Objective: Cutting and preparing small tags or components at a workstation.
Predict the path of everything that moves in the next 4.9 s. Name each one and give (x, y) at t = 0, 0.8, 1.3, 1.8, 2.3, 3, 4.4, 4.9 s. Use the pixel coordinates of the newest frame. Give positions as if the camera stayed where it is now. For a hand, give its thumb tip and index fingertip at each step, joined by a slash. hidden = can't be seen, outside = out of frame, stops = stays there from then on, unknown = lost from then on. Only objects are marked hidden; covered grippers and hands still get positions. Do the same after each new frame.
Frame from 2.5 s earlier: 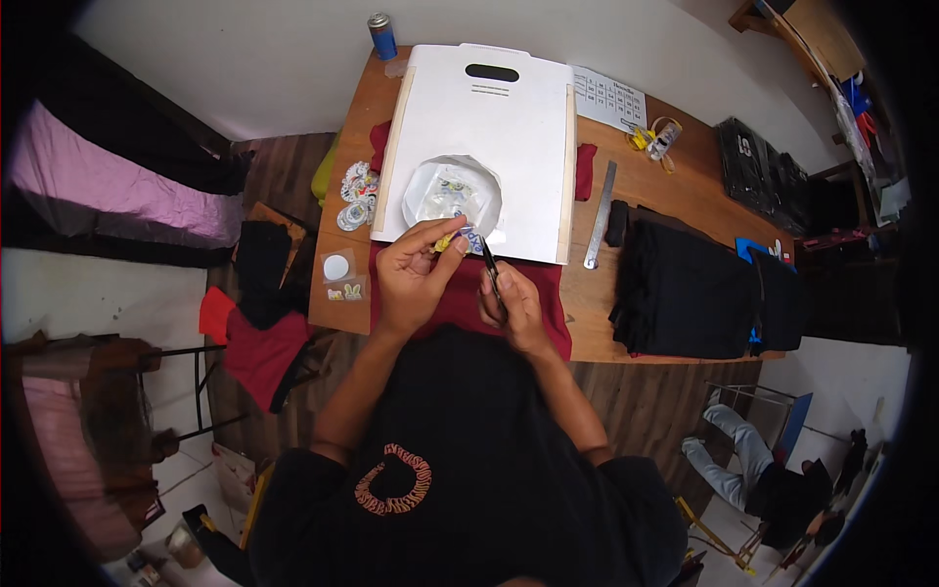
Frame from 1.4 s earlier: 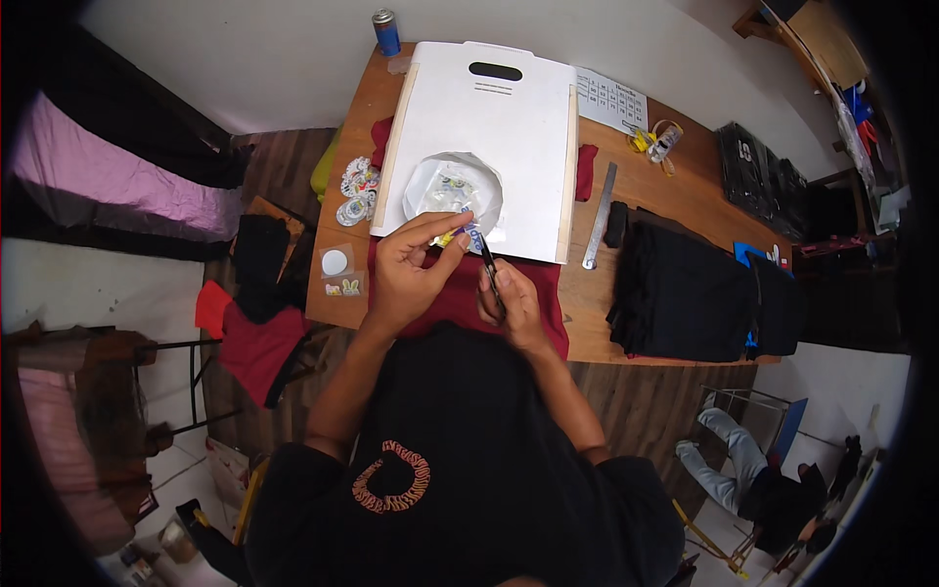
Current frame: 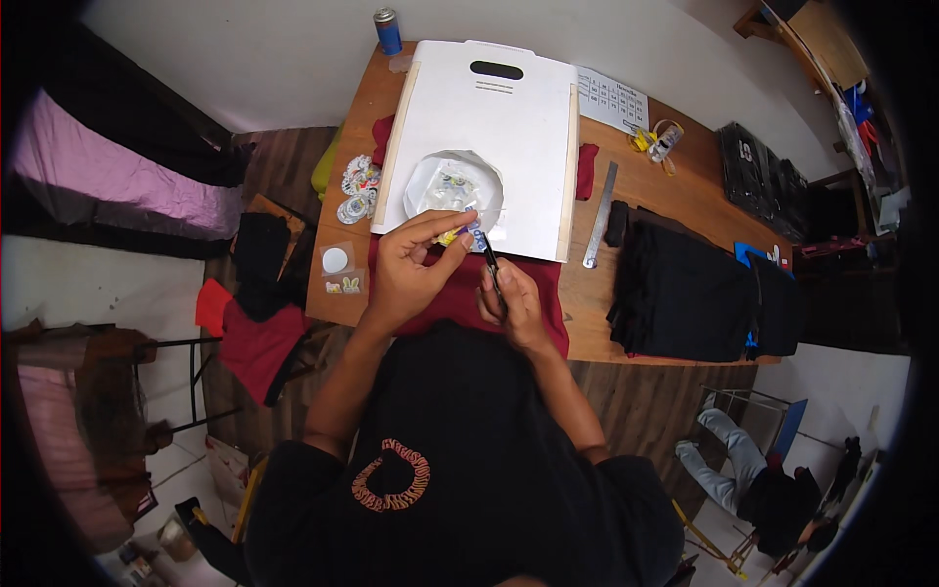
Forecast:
yellow and blue printed tag: (464, 238) (464, 238) (479, 250) (485, 254) (486, 254) hidden (462, 220) (455, 220)
black scissors: (491, 264) (492, 263) (496, 266) (496, 270) (496, 271) (497, 269) (482, 234) (475, 250)
right hand: (498, 265)/(480, 283) (500, 263)/(481, 283) (503, 262)/(483, 282) (504, 260)/(481, 281) (503, 258)/(480, 279) (503, 259)/(482, 280) (489, 226)/(472, 246) (479, 243)/(465, 264)

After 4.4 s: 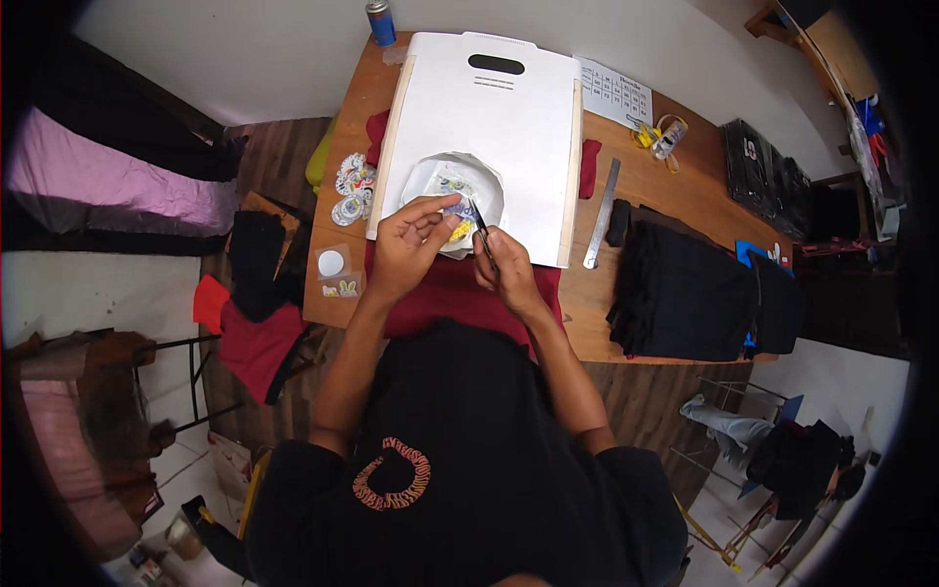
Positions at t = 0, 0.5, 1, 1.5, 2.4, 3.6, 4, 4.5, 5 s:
black scissors: (483, 235) (475, 252) (491, 252) (491, 253) hidden hidden (478, 256) (476, 258) hidden
right hand: (490, 227)/(472, 247) (480, 246)/(465, 266) (499, 248)/(479, 268) (497, 247)/(475, 267) unknown

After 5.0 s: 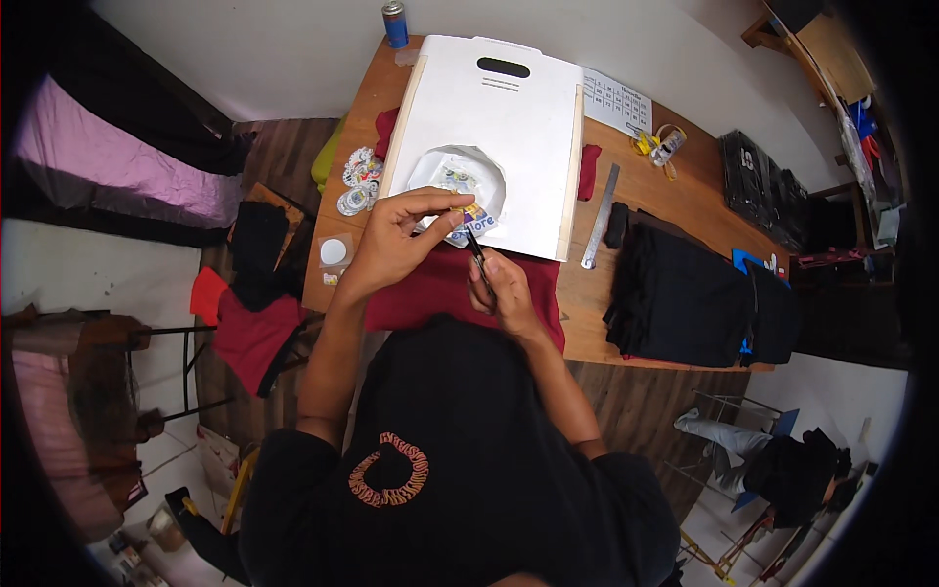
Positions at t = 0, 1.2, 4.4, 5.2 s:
yellow and blue printed tag: (472, 220) (467, 217) (478, 239) (477, 240)
left hand: (454, 217)/(466, 194) (454, 218)/(458, 194) (460, 235)/(466, 215) (461, 236)/(465, 216)

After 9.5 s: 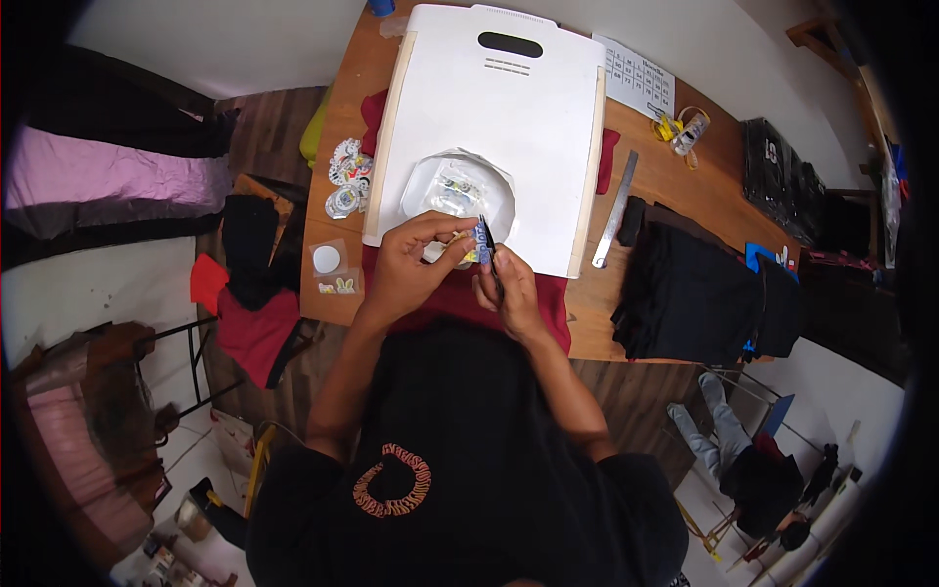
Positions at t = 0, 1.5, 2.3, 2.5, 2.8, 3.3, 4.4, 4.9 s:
yellow and blue printed tag: (477, 245) (479, 218) (479, 218) (479, 217) (475, 215) (471, 210) hidden (475, 214)
black scissors: (490, 252) (512, 253) (503, 246) (503, 244) (499, 239) stops
left hand: (464, 241)/(469, 217) (460, 221)/(464, 192) (458, 222)/(463, 195) (458, 221)/(463, 193) (456, 216)/(460, 188) (452, 213)/(457, 186) unknown
right hand: (498, 244)/(479, 267) (527, 256)/(488, 264) (516, 249)/(481, 258) (516, 247)/(481, 256) (511, 239)/(479, 252) (506, 234)/(478, 250) stops

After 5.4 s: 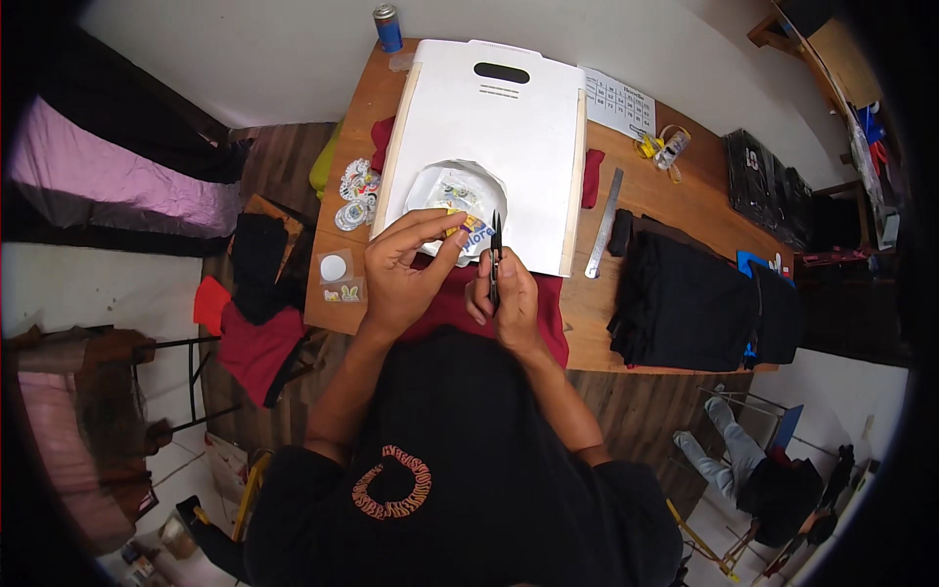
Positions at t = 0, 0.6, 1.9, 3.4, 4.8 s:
left hand: (455, 235)/(457, 209) (455, 234)/(457, 209) (446, 227)/(455, 204) (439, 223)/(452, 202) (454, 236)/(463, 210)

